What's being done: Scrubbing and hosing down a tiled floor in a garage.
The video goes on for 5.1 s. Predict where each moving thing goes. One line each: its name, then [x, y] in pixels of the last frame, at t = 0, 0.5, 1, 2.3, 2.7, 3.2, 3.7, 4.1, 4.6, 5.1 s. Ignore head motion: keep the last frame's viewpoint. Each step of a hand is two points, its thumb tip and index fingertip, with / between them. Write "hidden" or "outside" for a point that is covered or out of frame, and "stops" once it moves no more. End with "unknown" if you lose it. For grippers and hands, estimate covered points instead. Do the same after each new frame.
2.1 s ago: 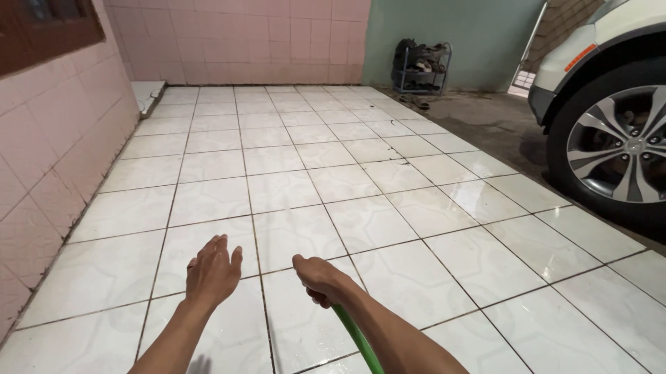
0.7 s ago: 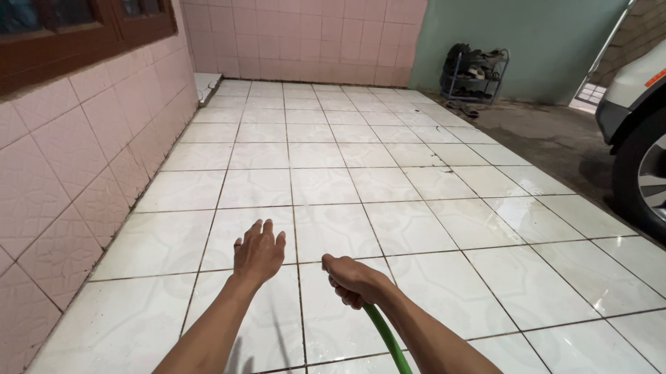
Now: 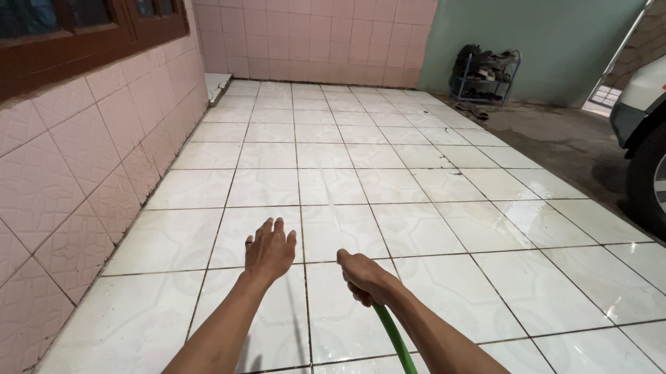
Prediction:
green garden hose: [393, 333] [396, 335] [396, 333] [349, 348] [389, 344] [431, 347] [433, 347] [441, 340] [458, 361] [470, 366]
left hand: [293, 236]/[279, 222] [294, 238]/[280, 224] [294, 236]/[280, 223] [236, 249]/[227, 242] [279, 244]/[269, 238] [321, 242]/[310, 234] [323, 242]/[312, 234] [332, 243]/[321, 236] [344, 249]/[334, 243] [353, 249]/[341, 240]
right hand: [343, 260]/[353, 275] [342, 262]/[354, 276] [341, 261]/[353, 275] [290, 293]/[301, 301] [343, 273]/[352, 284] [382, 275]/[393, 283] [389, 276]/[401, 286] [423, 263]/[420, 285] [423, 281]/[429, 293] [445, 282]/[448, 291]

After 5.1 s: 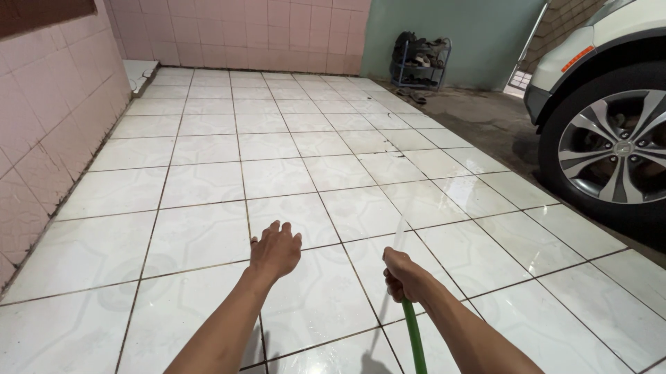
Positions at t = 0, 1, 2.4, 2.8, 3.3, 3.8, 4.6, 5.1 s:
green garden hose: [414, 335] [445, 344] [410, 353] [412, 350] stops
left hand: [297, 238]/[286, 231] [322, 241]/[310, 234] [317, 250]/[306, 244] stops
right hand: [388, 260]/[391, 268] [415, 270]/[422, 279] [381, 284]/[389, 294] [386, 279]/[390, 291] [388, 275]/[390, 291] stops

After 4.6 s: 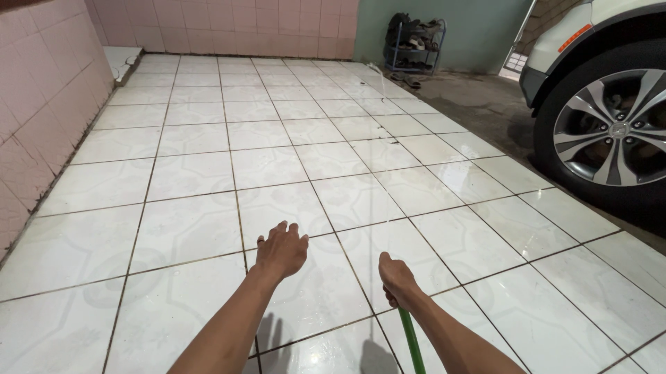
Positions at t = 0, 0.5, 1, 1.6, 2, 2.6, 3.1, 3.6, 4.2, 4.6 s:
left hand: [305, 240]/[294, 232] [304, 240]/[293, 233] [302, 242]/[291, 235] [302, 240]/[290, 234] [302, 240]/[291, 233] [298, 241]/[287, 234] [300, 241]/[289, 234] [302, 240]/[291, 234] [299, 238]/[287, 231] [291, 239]/[279, 231]
right hand: [385, 258]/[388, 276] [380, 259]/[385, 277] [367, 265]/[374, 280] [374, 263]/[381, 277] [372, 260]/[381, 276] [374, 259]/[382, 276] [364, 265]/[373, 281] [364, 262]/[374, 280] [349, 266]/[366, 286] [356, 262]/[365, 282]

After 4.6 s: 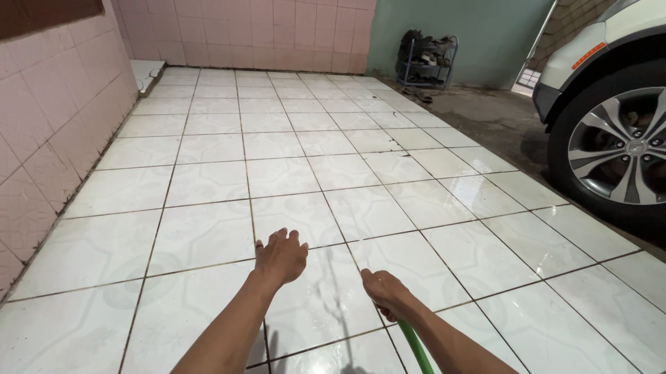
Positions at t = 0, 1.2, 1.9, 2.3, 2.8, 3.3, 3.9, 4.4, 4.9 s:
green garden hose: [415, 345] [412, 352] [408, 342] [412, 344] [414, 345] [425, 345] [436, 348] stops
left hand: [305, 247]/[293, 240] [308, 249]/[297, 242] [300, 248]/[289, 244] [318, 251]/[307, 244] [312, 254]/[302, 248] [320, 252]/[310, 246] [333, 254]/[322, 246] [338, 255]/[326, 248] [329, 256]/[318, 250]
right hand: [367, 272]/[377, 292] [347, 285]/[366, 302] [372, 275]/[376, 293] [373, 282]/[379, 294] [362, 290]/[376, 297] [395, 272]/[399, 287] [411, 278]/[412, 290] [398, 275]/[406, 290] [389, 276]/[398, 293]

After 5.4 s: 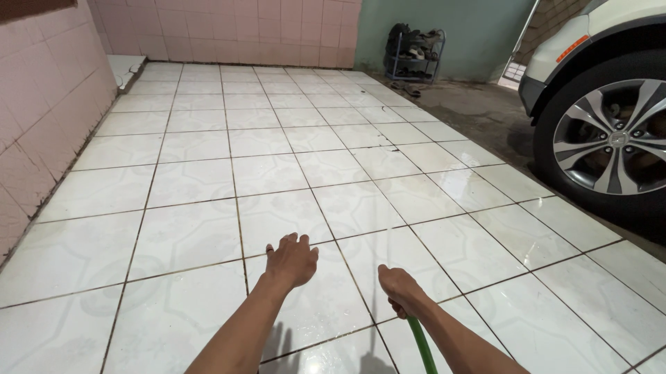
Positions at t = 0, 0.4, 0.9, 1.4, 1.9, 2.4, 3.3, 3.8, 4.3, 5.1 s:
green garden hose: [421, 343] [423, 343] [425, 343] [426, 343] [423, 344] [412, 351] [390, 346] [349, 349] [285, 367] outside
left hand: [315, 253]/[304, 248] [320, 251]/[309, 246] [323, 251]/[311, 243] [320, 253]/[308, 245] [316, 256]/[305, 248] [310, 256]/[300, 248] [276, 258]/[266, 251] [256, 263]/[245, 256] [189, 277]/[177, 270] [45, 349]/[29, 343]
right hand: [385, 270]/[391, 288] [390, 266]/[395, 286] [382, 269]/[389, 288] [382, 267]/[391, 287] [376, 268]/[385, 291] [355, 271]/[366, 299] [330, 282]/[346, 300] [282, 288]/[302, 309] [226, 313]/[234, 330] outside

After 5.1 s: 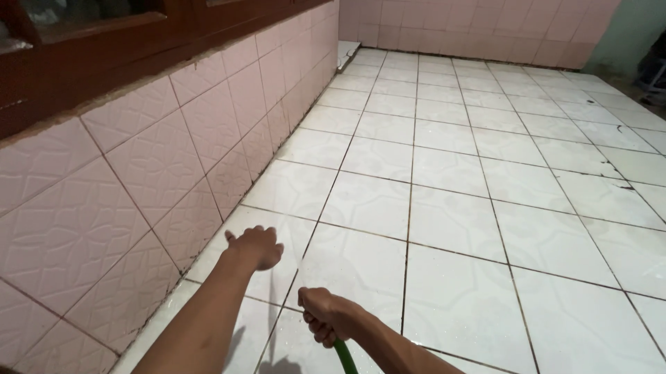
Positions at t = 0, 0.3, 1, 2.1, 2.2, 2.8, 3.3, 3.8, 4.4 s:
green garden hose: [344, 355] [332, 360] outside outside outside outside outside [347, 373] [387, 365]
left hand: [281, 246]/[271, 238] [263, 257]/[255, 246] [199, 292]/[190, 270] [146, 360]/[146, 336] [154, 355]/[154, 333] [202, 314]/[200, 281] [217, 309]/[216, 280] [268, 291]/[266, 262] [301, 280]/[297, 252]
right hand: [302, 306]/[316, 310] [290, 310]/[301, 316] [230, 352]/[240, 357] outside outside [264, 339]/[270, 356] [274, 332]/[280, 357] [320, 310]/[323, 334] [360, 299]/[364, 319]

